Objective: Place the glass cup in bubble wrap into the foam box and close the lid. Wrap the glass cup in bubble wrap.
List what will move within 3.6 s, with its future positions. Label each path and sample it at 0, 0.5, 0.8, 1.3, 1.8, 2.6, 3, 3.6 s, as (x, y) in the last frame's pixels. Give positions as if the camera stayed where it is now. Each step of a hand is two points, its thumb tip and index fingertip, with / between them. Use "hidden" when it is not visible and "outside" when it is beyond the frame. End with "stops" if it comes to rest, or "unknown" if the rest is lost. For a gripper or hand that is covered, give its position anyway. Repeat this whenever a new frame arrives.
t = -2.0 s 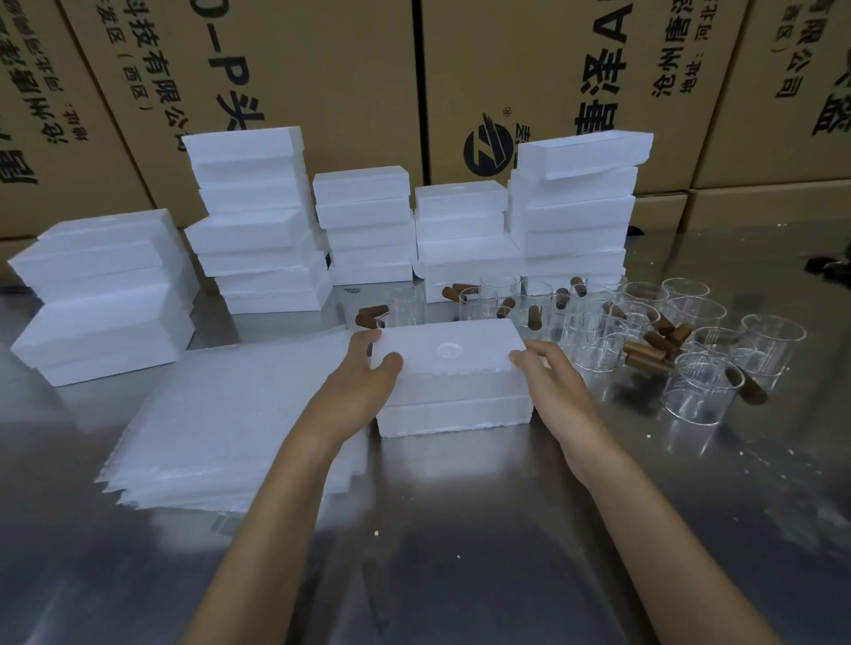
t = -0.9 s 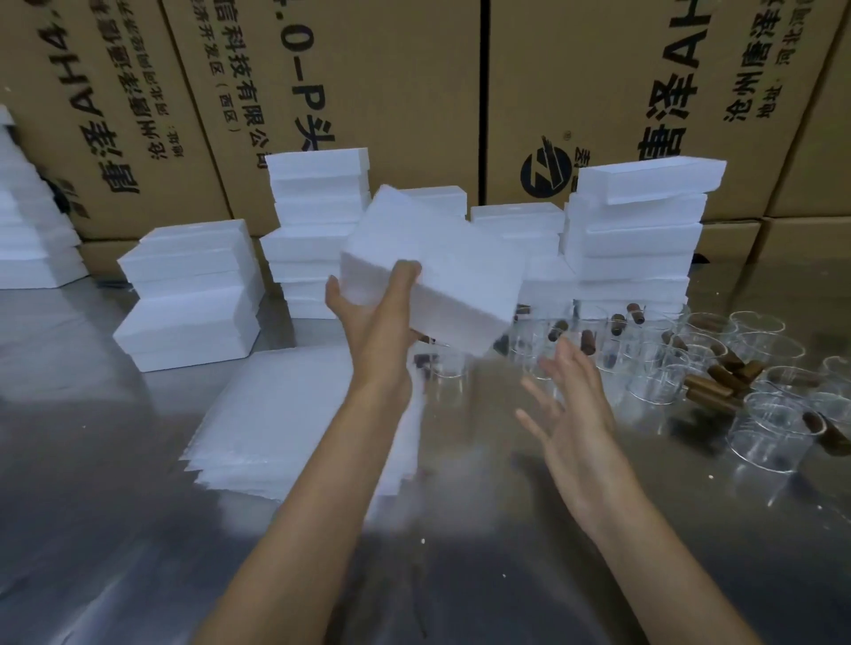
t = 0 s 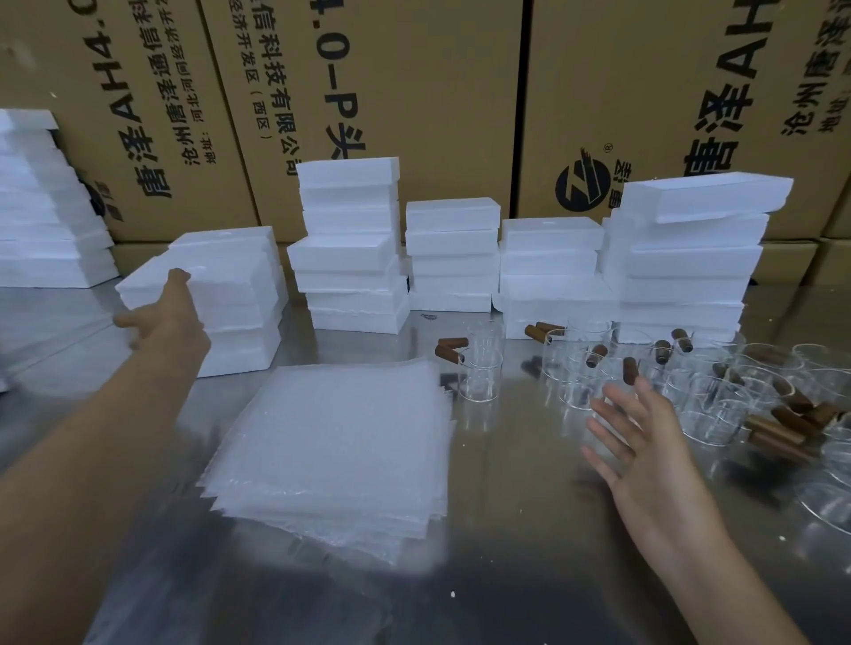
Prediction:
white foam box base: (342, 253) (342, 253) (342, 253) (362, 236) (540, 417) (555, 471) stops
glass cup with wooden handle: (582, 374) (582, 374) (582, 374) (582, 374) (582, 374) (582, 374) (558, 379) (497, 413)
bubble wrap sheet: (335, 439) (335, 439) (335, 439) (335, 439) (335, 439) (335, 439) (339, 436) (444, 391)
left hand: (164, 271)/(131, 316) (328, 300)/(298, 279) (355, 271)/(347, 226) (368, 257)/(379, 242) (583, 444)/(600, 418) (421, 399)/(396, 404) (399, 395)/(404, 405) (443, 356)/(459, 371)
right hand: (637, 383)/(599, 383) (586, 418)/(572, 421) (561, 415)/(554, 429) (577, 416)/(566, 421) (657, 418)/(646, 415) (602, 380)/(588, 347) (583, 380)/(589, 390) (549, 412)/(534, 406)

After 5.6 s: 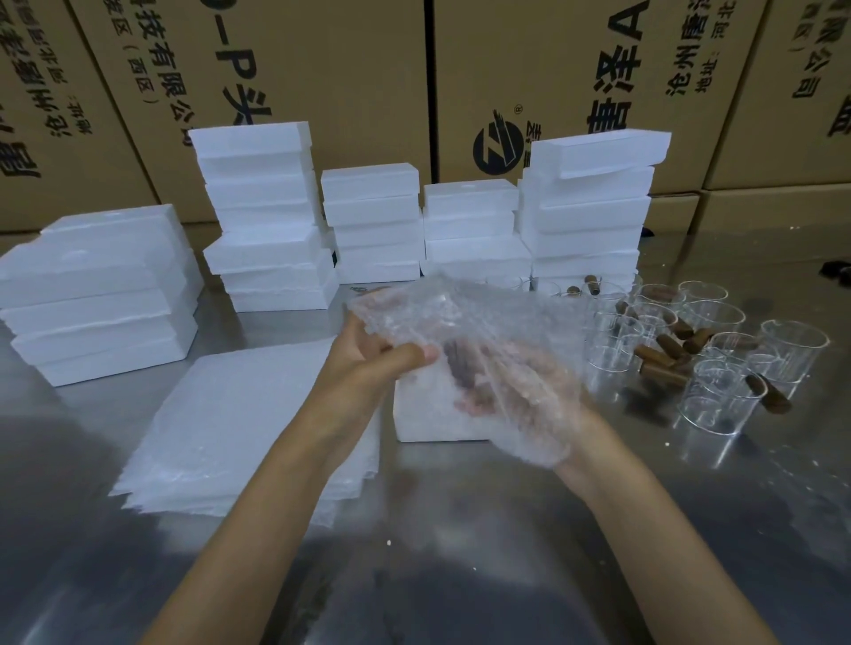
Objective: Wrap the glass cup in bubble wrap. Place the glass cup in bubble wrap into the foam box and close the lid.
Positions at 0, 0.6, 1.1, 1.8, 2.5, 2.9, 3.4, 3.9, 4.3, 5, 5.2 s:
white foam box base: (445, 410) (445, 410) (445, 410) (445, 410) (445, 410) (445, 410) (445, 410) (474, 407) stops
white foam box lid: (263, 250) (263, 250) (263, 250) (263, 250) (263, 250) (263, 250) (263, 250) (263, 250) (263, 250) (283, 248) (283, 244)
glass cup with wooden handle: (432, 326) (458, 348) (485, 420) (475, 452) (480, 457) (470, 457) (441, 364) (437, 374) (447, 377) stops
bubble wrap sheet: (479, 352) (505, 318) (500, 401) (481, 429) (483, 452) (470, 453) (451, 358) (452, 373) (458, 376) stops
left hand: (433, 354)/(411, 296) (460, 381)/(451, 334) (481, 444)/(479, 374) (475, 449)/(482, 430) (489, 447)/(471, 445) (496, 451)/(482, 449) (460, 388)/(426, 349) (448, 391)/(458, 351) (400, 302)/(397, 273) (320, 264)/(290, 255) (318, 253)/(297, 251)
right hand: (481, 361)/(472, 364) (511, 333)/(497, 331) (505, 398)/(509, 382) (491, 435)/(495, 418) (526, 416)/(504, 419) (505, 430)/(483, 455) (552, 394)/(529, 370) (508, 419)/(520, 409) (549, 374)/(548, 380) (572, 351)/(553, 361) (572, 351)/(553, 364)

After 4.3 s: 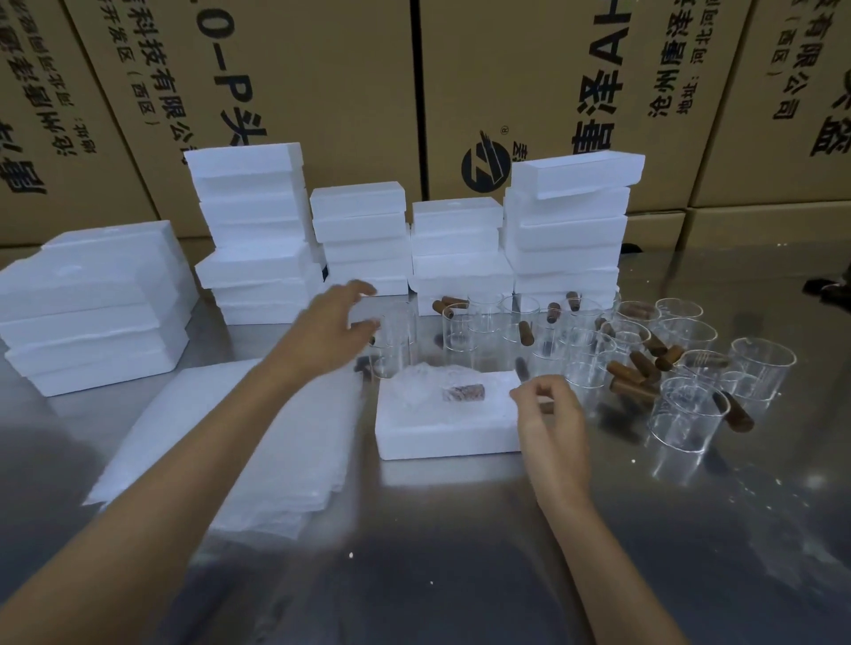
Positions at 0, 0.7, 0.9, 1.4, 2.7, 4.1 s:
white foam box base: (449, 423) (449, 423) (449, 423) (449, 423) (452, 380) (86, 396)
white foam box lid: (254, 266) (272, 263) (271, 260) (417, 297) (460, 339) (70, 366)
left hand: (377, 318)/(375, 290) (307, 279)/(279, 270) (304, 269)/(284, 268) (365, 265)/(379, 279) (401, 317)/(349, 302) (48, 360)/outside
right hand: (517, 390)/(516, 396) (540, 368)/(525, 378) (540, 368)/(524, 380) (539, 350)/(529, 341) (525, 350)/(531, 364) (475, 362)/(475, 372)

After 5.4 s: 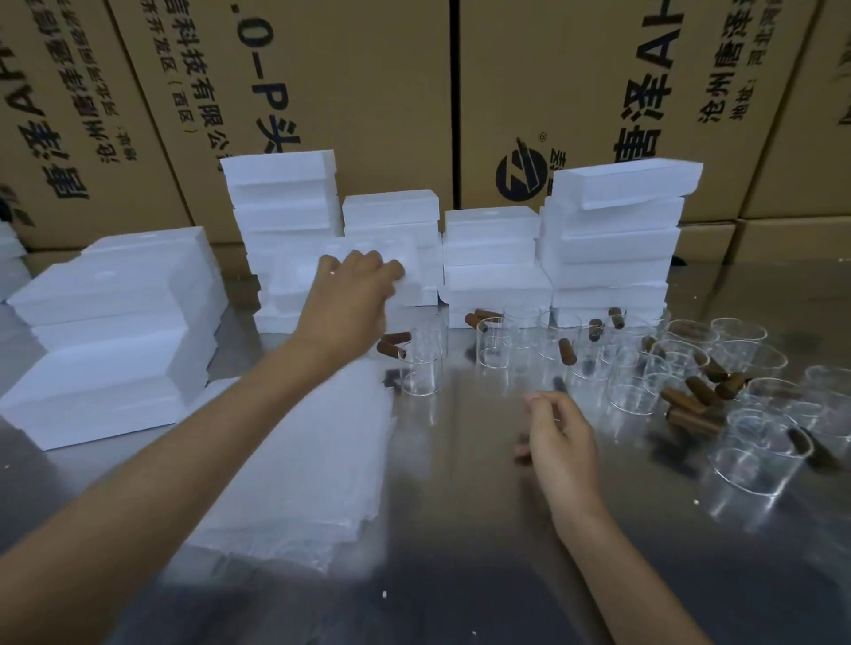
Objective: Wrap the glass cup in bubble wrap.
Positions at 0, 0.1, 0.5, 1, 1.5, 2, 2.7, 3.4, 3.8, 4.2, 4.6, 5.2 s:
white foam box base: (343, 273) (399, 308) (503, 448) (497, 457) stops
glass cup with wooden handle: (564, 342) (564, 342) (564, 342) (556, 340) (554, 341) (458, 307) (434, 347) (451, 334) (445, 341) (428, 355) (463, 354) (490, 458)
bubble wrap sheet: (299, 459) (299, 459) (299, 459) (248, 454) (243, 452) (327, 409) (422, 367) (474, 386) (467, 398) (450, 398) (483, 357) (521, 459)
left hand: (371, 289)/(393, 272) (427, 316)/(455, 297) (562, 464)/(562, 429) (360, 416)/(330, 418) (339, 401)/(335, 411) (403, 375)/(411, 386) (514, 416)/(525, 419) (421, 354)/(430, 316) (434, 359)/(445, 328) (428, 361)/(420, 339) (443, 364)/(450, 337) (490, 457)/(485, 422)
right hand: (535, 400)/(521, 403) (558, 402)/(540, 405) (626, 402)/(611, 397) (560, 340)/(573, 368) (566, 337)/(566, 362) (515, 350)/(521, 363) (518, 407)/(511, 419) (491, 439)/(469, 414) (466, 432)/(458, 414) (511, 396)/(493, 399) (490, 382)/(482, 388) (556, 422)/(554, 409)

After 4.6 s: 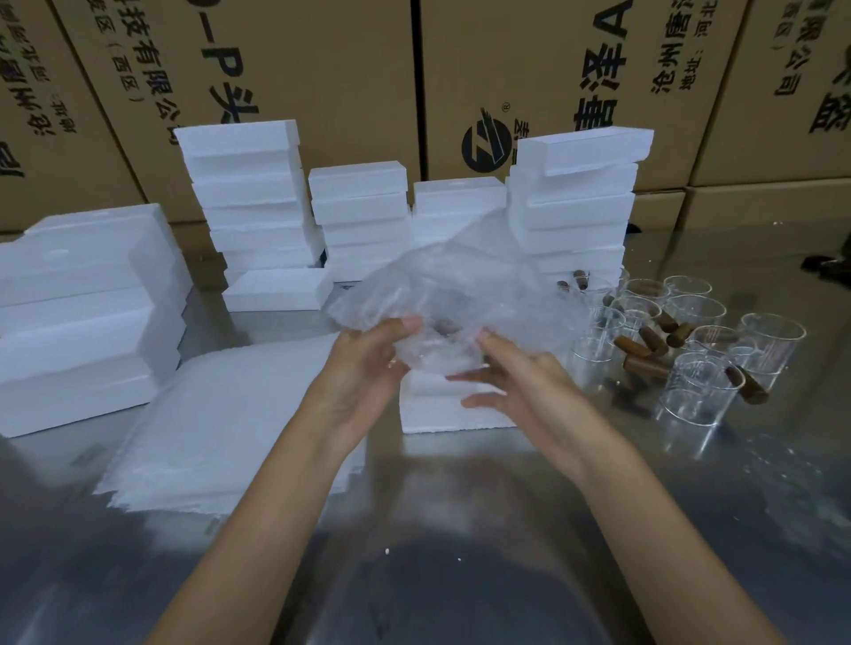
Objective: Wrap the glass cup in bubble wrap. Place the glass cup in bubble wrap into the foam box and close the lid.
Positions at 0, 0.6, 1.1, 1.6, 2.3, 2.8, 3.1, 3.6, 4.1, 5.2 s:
white foam box base: (459, 399) (459, 399) (459, 399) (459, 399) (459, 399) (459, 399) (459, 399) (499, 395) (489, 396) (457, 400)
glass cup with wooden handle: (439, 313) (467, 409) (464, 418) (460, 429) (455, 440) (467, 422) (458, 318) (460, 363) (457, 364) (436, 364)
bubble wrap sheet: (459, 299) (493, 381) (485, 394) (462, 411) (456, 436) (477, 418) (469, 315) (472, 362) (469, 363) (444, 365)
left hand: (420, 322)/(425, 298) (467, 406)/(461, 375) (440, 390)/(449, 384) (447, 414)/(452, 403) (454, 419)/(454, 438) (483, 430)/(445, 399) (464, 330)/(463, 284) (468, 371)/(478, 337) (473, 368)/(478, 338) (419, 254)/(417, 247)
right hand: (465, 336)/(457, 345) (526, 372)/(524, 361) (531, 392)/(536, 380) (485, 408)/(464, 402) (486, 421)/(459, 443) (557, 379)/(536, 360) (530, 385)/(530, 387) (525, 384)/(526, 377) (530, 375)/(546, 357) (539, 362)/(537, 361)

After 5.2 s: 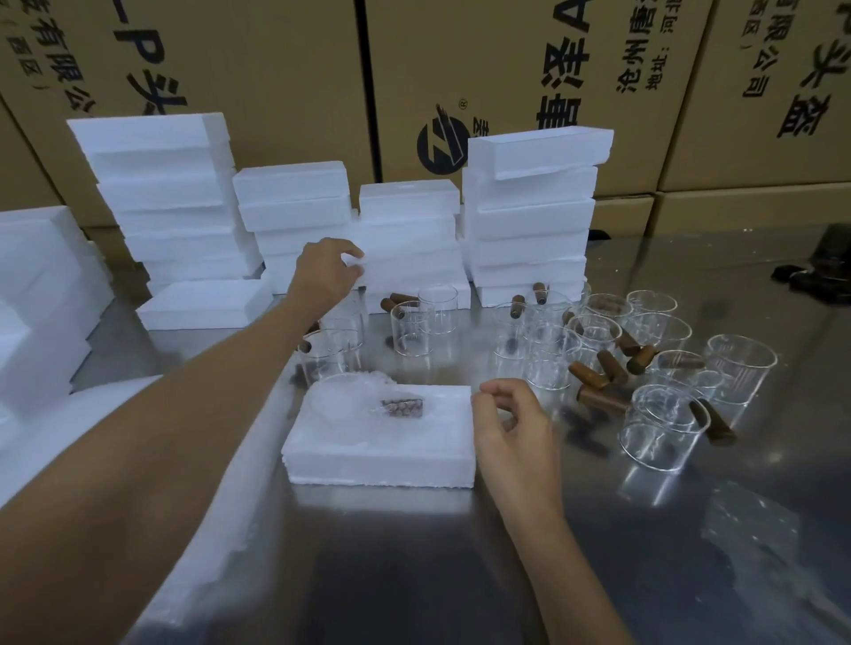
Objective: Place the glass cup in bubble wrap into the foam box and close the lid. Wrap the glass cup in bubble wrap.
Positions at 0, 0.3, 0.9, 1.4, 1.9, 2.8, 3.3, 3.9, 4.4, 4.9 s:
white foam box base: (383, 443) (383, 446) (381, 463) (381, 463) (392, 446) (122, 326) outside outside outside hidden
white foam box lid: (410, 263) (304, 263) (397, 367) (392, 387) (400, 379) (134, 263) outside outside outside hidden
left hand: (359, 266)/(358, 258) (310, 272)/(309, 257) (300, 399)/(314, 370) (303, 431)/(312, 409) (327, 455)/(316, 390) (1, 258)/outside outside (151, 295)/(97, 252) (370, 284)/(380, 262) (369, 276)/(373, 270)
right hand: (480, 397)/(478, 395) (463, 403)/(468, 398) (523, 379)/(509, 359) (437, 410)/(450, 393) (421, 465)/(447, 385) (396, 437)/(477, 349) (405, 433)/(472, 357) (395, 437)/(429, 384) (440, 401)/(456, 370) (454, 397)/(468, 365)

